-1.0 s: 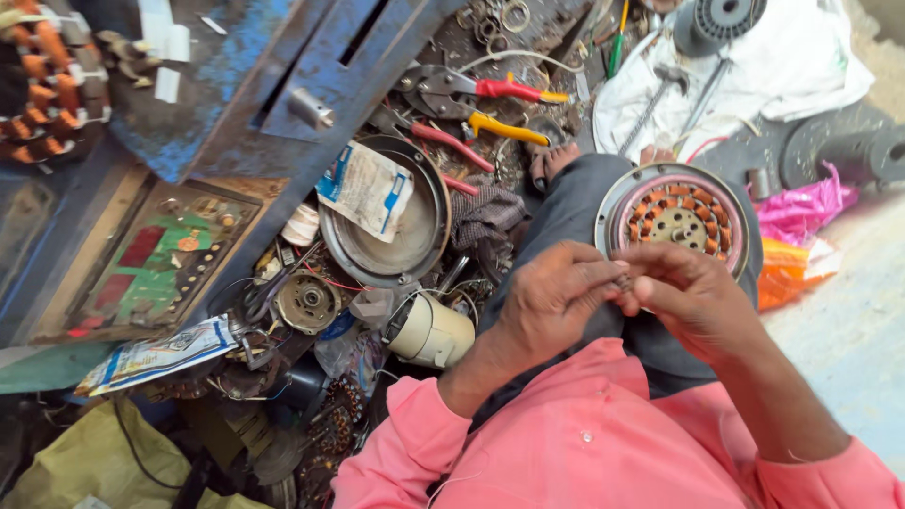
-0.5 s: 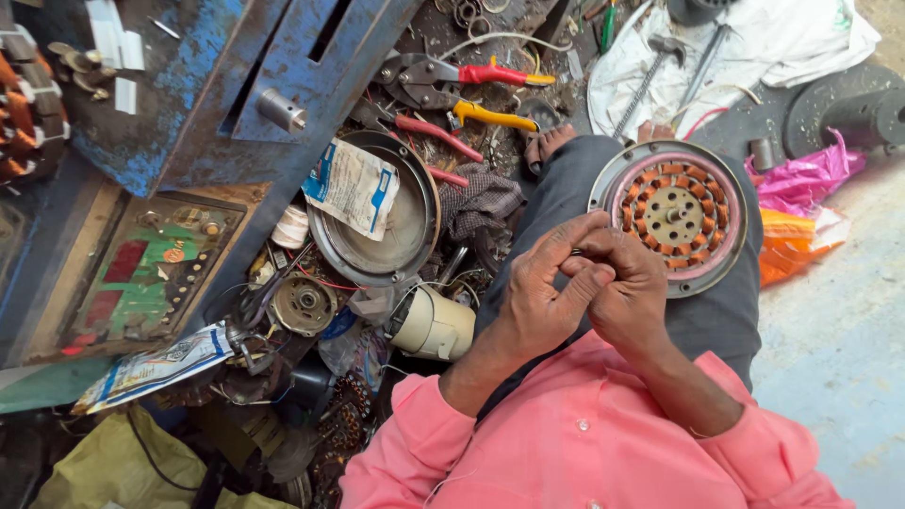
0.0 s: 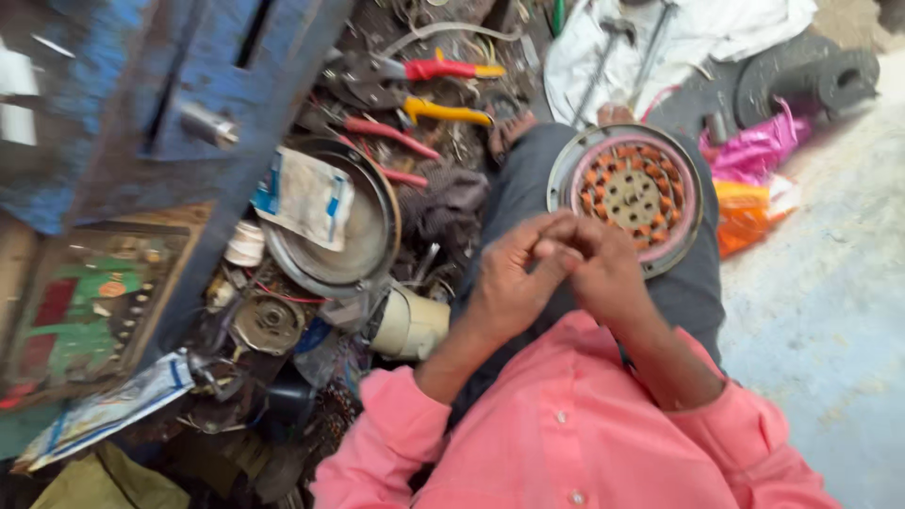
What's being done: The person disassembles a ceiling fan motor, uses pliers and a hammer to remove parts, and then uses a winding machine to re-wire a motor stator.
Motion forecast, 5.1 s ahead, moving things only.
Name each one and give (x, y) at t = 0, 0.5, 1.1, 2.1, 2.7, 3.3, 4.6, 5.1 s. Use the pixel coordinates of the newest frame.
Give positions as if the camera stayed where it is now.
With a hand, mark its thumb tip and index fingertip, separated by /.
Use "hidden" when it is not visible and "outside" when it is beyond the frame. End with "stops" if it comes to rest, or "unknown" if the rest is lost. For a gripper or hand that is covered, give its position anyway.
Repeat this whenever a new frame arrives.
fan motor housing with copper stator: (626, 197) (637, 194) (616, 199) (634, 200) (685, 222) (680, 240) (684, 238) (664, 203)
checkered rag: (445, 206) (445, 206) (445, 206) (445, 206) (445, 206) (444, 158) (468, 183) (468, 183)
left hand: (578, 251)/(567, 202) (621, 209)/(631, 183) (658, 221)/(668, 196) (34, 157)/outside (480, 239)/(477, 222) (490, 168)/(483, 160) (412, 112)/(401, 106) (472, 226)/(477, 210)
right hand: (555, 240)/(554, 240) (705, 207)/(697, 191) (690, 224)/(697, 207) (678, 219)/(696, 195) (775, 142)/(794, 122) (695, 152)/(681, 142) (683, 158)/(668, 156) (713, 81)/(724, 12)

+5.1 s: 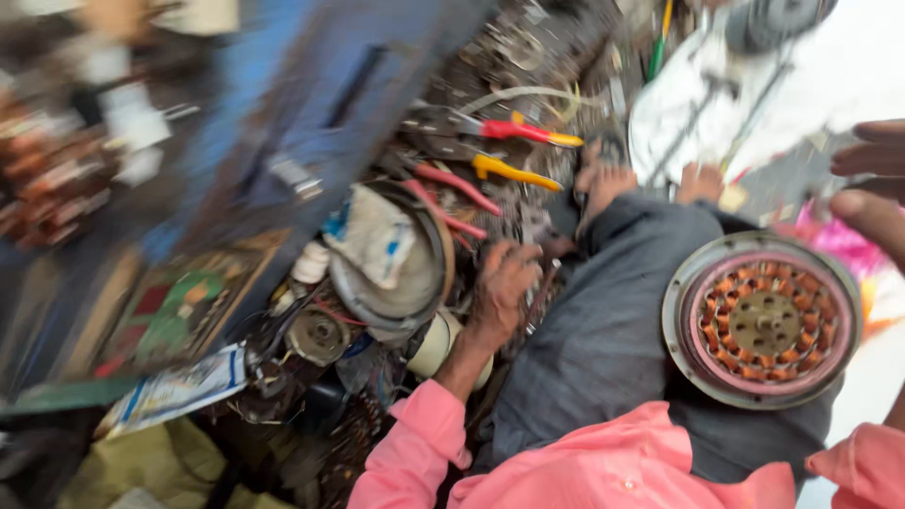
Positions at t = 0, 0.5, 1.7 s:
thin metal rod: hidden (508, 394) (452, 444)
left hand: (530, 284)/(538, 270) (506, 378)/(502, 364) (450, 415)/(449, 398)

